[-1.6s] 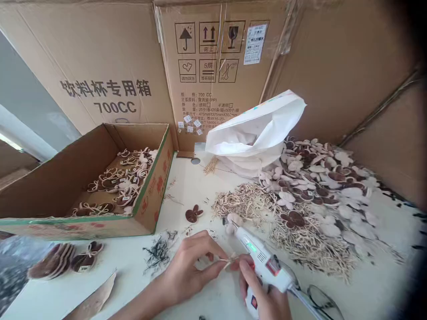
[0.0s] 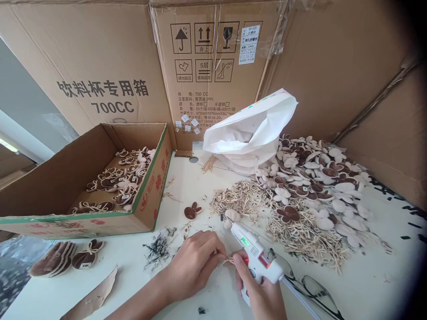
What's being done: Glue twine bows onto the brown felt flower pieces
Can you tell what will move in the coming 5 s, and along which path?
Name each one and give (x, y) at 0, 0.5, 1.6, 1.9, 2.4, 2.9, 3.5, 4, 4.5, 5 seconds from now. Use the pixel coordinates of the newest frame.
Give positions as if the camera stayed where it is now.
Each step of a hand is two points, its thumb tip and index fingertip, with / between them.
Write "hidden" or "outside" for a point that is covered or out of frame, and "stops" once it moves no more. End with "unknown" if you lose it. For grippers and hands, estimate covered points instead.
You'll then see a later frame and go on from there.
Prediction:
white hot glue gun: (258, 254) (261, 253) (258, 254) (256, 255) (251, 255) (251, 255) (246, 255) stops
twine bow: (229, 260) (231, 260) (216, 278) (221, 257) (224, 260) (226, 261) (226, 260) (223, 259) (223, 260) (220, 261)
left hand: (221, 254)/(223, 259) (216, 246)/(216, 251) (210, 280)/(214, 276) (217, 259)/(219, 258) (228, 267)/(233, 263) (224, 260)/(228, 263) (226, 265)/(228, 264) (227, 266)/(233, 257) stops
right hand: (236, 252)/(236, 264) (239, 249)/(239, 262) (241, 248)/(232, 260) (236, 252)/(233, 259) (232, 257)/(231, 266) (233, 255)/(229, 262) (230, 258)/(233, 270) (230, 260)/(232, 269) (229, 261)/(234, 270) (228, 262)/(233, 274)

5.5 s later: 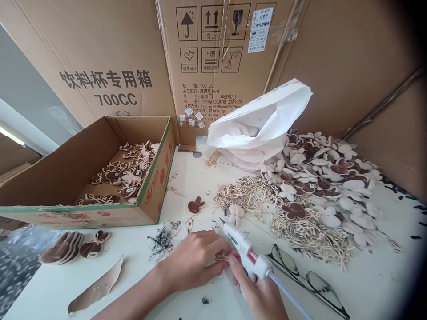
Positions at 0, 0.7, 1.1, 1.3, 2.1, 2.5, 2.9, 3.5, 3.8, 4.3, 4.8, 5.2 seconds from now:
left hand: (228, 260)/(231, 256) (230, 258)/(226, 257) (227, 256)/(224, 259) (231, 257)/(223, 260) (231, 261)/(221, 265) (230, 260)/(222, 262) (229, 258)/(221, 261) (229, 259)/(219, 261) (228, 260)/(219, 262) (225, 258)/(218, 259) stops
right hand: (231, 256)/(233, 255) (231, 256)/(233, 257) (232, 256)/(232, 253) (231, 257)/(232, 254) (232, 258)/(233, 253) (232, 257)/(233, 258) (231, 256)/(233, 258) (231, 257)/(233, 259) (231, 258)/(232, 258) (231, 258)/(234, 262) (231, 258)/(233, 265) (229, 258)/(230, 262)

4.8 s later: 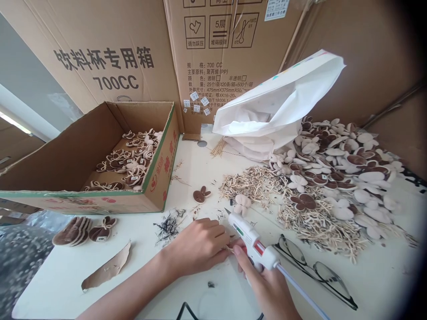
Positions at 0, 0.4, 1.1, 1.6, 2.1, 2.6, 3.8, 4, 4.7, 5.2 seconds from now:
white hot glue gun: (254, 241) (253, 242) (253, 242) (254, 242) (254, 243) (252, 242) (259, 241) (263, 240) stops
left hand: (235, 248)/(224, 249) (233, 247)/(223, 247) (230, 247)/(222, 248) (232, 247)/(222, 248) (230, 247)/(222, 248) (229, 247)/(222, 248) (228, 247)/(218, 252) (226, 246)/(216, 252) (227, 241)/(226, 247) (225, 238)/(227, 243)
right hand: (237, 247)/(238, 253) (236, 247)/(236, 250) (236, 246)/(235, 250) (235, 246)/(235, 251) (235, 246)/(236, 255) (234, 246)/(235, 251) (241, 242)/(238, 250) (245, 240)/(239, 246) (243, 241)/(241, 249) (242, 242)/(242, 250)

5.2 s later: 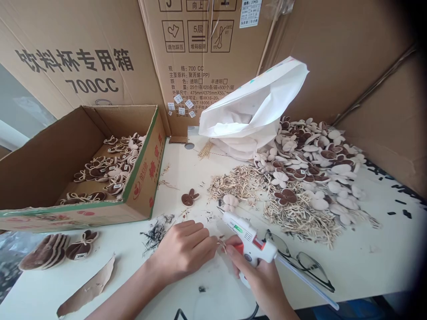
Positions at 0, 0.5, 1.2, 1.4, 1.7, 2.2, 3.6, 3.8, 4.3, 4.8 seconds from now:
left hand: (213, 240)/(215, 245) (221, 251)/(216, 253) (218, 243)/(219, 247) (217, 242)/(218, 243) (220, 246)/(224, 247) (212, 239)/(215, 247) (211, 239)/(222, 232) (213, 240)/(220, 241) (210, 242)/(223, 235) (218, 249)/(225, 242)

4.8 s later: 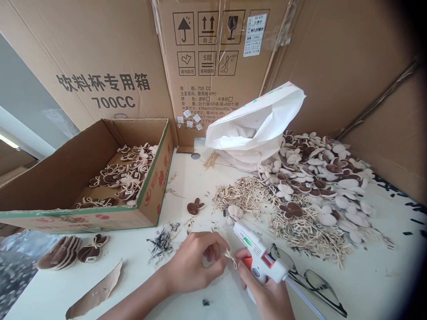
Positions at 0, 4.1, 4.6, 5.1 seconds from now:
white hot glue gun: (260, 253) hidden hidden (273, 257)
twine bow: (231, 257) (217, 226) (218, 227) (236, 255)
left hand: (223, 260)/(231, 254) (213, 225)/(214, 228) (213, 225)/(214, 228) (230, 248)/(232, 255)

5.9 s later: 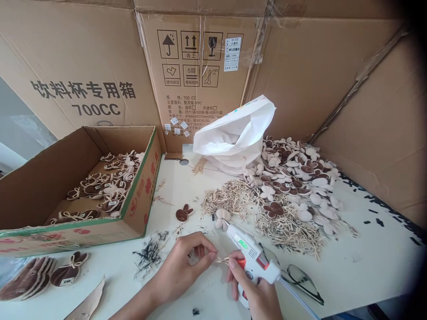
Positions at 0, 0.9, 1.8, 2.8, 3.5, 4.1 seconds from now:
white hot glue gun: (254, 255) (256, 255) (260, 256) (261, 257) (271, 259) (264, 257)
twine bow: (223, 260) (222, 255) (225, 256) (230, 260) (223, 244) (225, 261)
brown felt flower piece: (183, 213) (199, 232) (215, 243) (225, 258) (221, 245) (224, 264)
left hand: (215, 251)/(217, 258) (201, 232)/(195, 229) (210, 246)/(208, 239) (222, 268)/(223, 263) (218, 250)/(214, 242) (226, 269)/(229, 259)
right hand: (230, 255)/(231, 261) (233, 251)/(233, 259) (236, 252)/(237, 258) (237, 251)/(239, 266) (246, 251)/(245, 260) (236, 253)/(237, 260)

